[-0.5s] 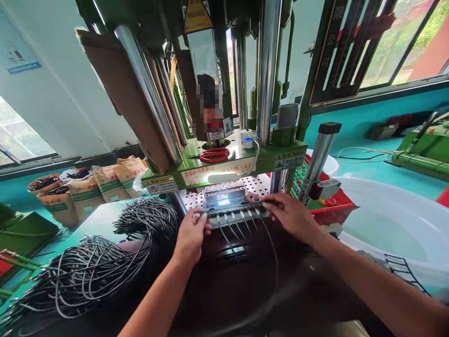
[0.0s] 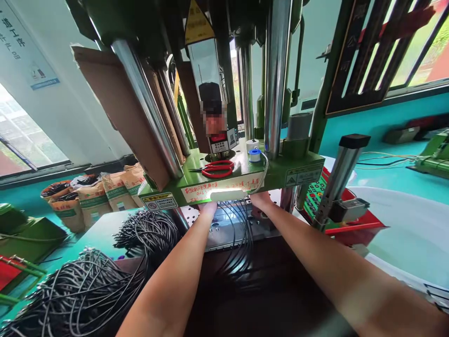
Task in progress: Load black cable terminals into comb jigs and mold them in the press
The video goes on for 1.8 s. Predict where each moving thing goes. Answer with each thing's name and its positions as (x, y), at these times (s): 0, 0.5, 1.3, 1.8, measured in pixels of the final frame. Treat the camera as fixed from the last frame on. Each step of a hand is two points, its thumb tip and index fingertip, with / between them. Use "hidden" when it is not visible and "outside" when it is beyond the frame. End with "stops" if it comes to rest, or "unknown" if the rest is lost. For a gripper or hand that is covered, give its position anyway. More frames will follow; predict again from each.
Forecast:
bunch of black cables with terminals: (245, 247) (241, 239) (241, 245) (240, 245)

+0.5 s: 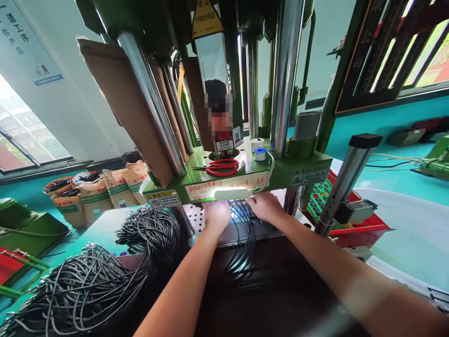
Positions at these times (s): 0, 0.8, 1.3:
left hand: (230, 204)/(226, 200) (238, 215)/(239, 201) (228, 213)/(227, 201)
right hand: (246, 198)/(248, 194) (238, 209)/(238, 203) (238, 208)/(237, 201)

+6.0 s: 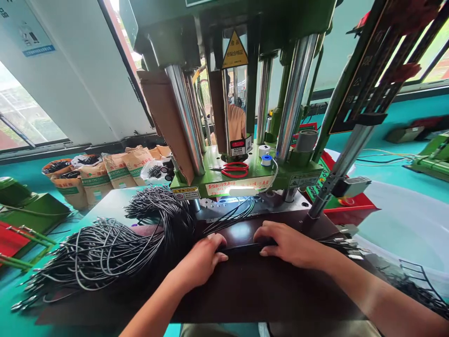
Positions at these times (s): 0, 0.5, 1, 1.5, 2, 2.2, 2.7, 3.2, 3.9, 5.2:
bunch of black cables with terminals: (244, 248) (237, 246) (234, 238) (232, 240) (231, 240) (231, 241) (239, 239) (255, 244) (290, 280) (280, 280)
left hand: (223, 255)/(227, 248) (224, 247)/(226, 249) (223, 241)/(222, 249) (222, 241)/(221, 247) (223, 250)/(224, 244) (221, 247)/(224, 241) (221, 244)/(223, 241) (226, 256)/(227, 249) (312, 291)/(310, 295) (311, 279)/(306, 288)
right hand: (263, 252)/(256, 243) (246, 242)/(247, 245) (241, 238)/(241, 236) (239, 247)/(246, 247) (238, 242)/(241, 245) (239, 249)/(243, 248) (262, 242)/(258, 235) (357, 231)/(330, 219) (292, 247)/(273, 237) (317, 256)/(298, 247)

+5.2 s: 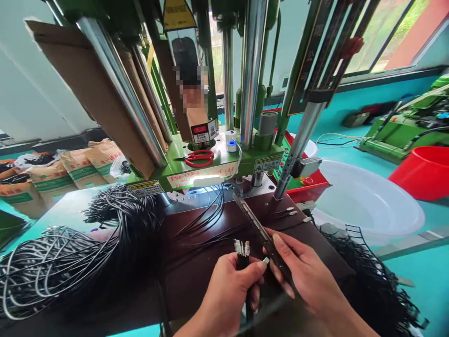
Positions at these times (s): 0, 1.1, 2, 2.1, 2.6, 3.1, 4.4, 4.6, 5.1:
metal comb jig bar: (261, 234) (267, 240) (261, 242) (261, 241) (264, 242) (259, 247) (263, 250) stops
bunch of black cables with terminals: (244, 267) (245, 268) (245, 269) (246, 268) (240, 269) (243, 273) (246, 279) (247, 281) (256, 284)
left hand: (267, 263)/(264, 271) (259, 254)/(258, 258) (269, 261)/(263, 269) (269, 261)/(262, 270) (261, 251)/(254, 257) (265, 256)/(258, 267) (257, 249)/(251, 256) (257, 250)/(250, 254) (247, 249)/(244, 257)
right hand: (273, 240)/(260, 232) (276, 244)/(266, 231) (271, 248)/(259, 235) (272, 247)/(261, 235) (276, 246)/(263, 237) (271, 252)/(259, 241) (276, 253)/(262, 243) stops

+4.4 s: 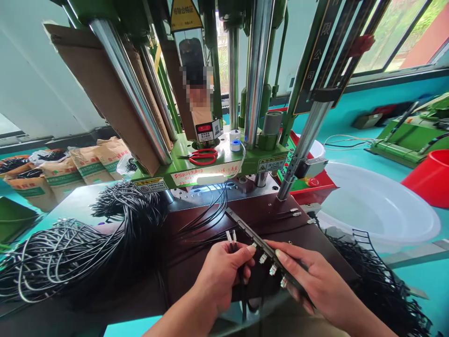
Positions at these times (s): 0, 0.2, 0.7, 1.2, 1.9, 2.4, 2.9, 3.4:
metal comb jig bar: (264, 248) (264, 251) (265, 252) (259, 256) (255, 256) (254, 260) (247, 267) (227, 257)
bunch of black cables with terminals: (212, 213) (212, 213) (212, 213) (212, 213) (212, 213) (212, 213) (212, 213) (222, 194)
bunch of black cables with terminals: (246, 276) (247, 279) (255, 282) (251, 285) (247, 284) (246, 288) (249, 298) (238, 284)
left hand: (257, 247)/(251, 254) (257, 248)/(250, 252) (248, 247)/(244, 254) (250, 248)/(243, 260) (236, 244)/(237, 256) (237, 245)/(236, 259) (207, 217)/(213, 208) (228, 198)/(226, 201)
right hand: (276, 251)/(263, 242) (275, 254)/(262, 244) (276, 251)/(264, 245) (273, 258)/(261, 247) (272, 255)/(261, 248) (270, 261)/(257, 253) (274, 273)/(265, 264) (253, 258)/(246, 255)

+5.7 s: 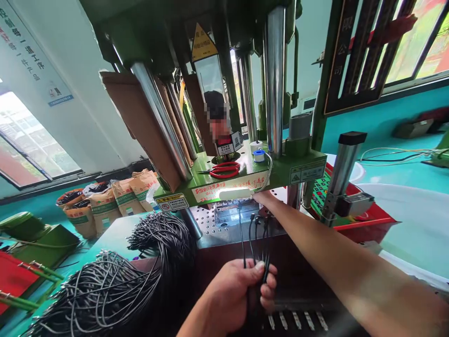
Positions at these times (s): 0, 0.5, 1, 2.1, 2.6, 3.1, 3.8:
bunch of black cables with terminals: (255, 257) (95, 232) hidden hidden hidden hidden hidden
bunch of black cables with terminals: (300, 327) (300, 327) (300, 327) (247, 232) (248, 243) (242, 253) (247, 242)
left hand: (266, 268)/(274, 272) (119, 242)/(127, 241) (183, 260)/(183, 257) unknown

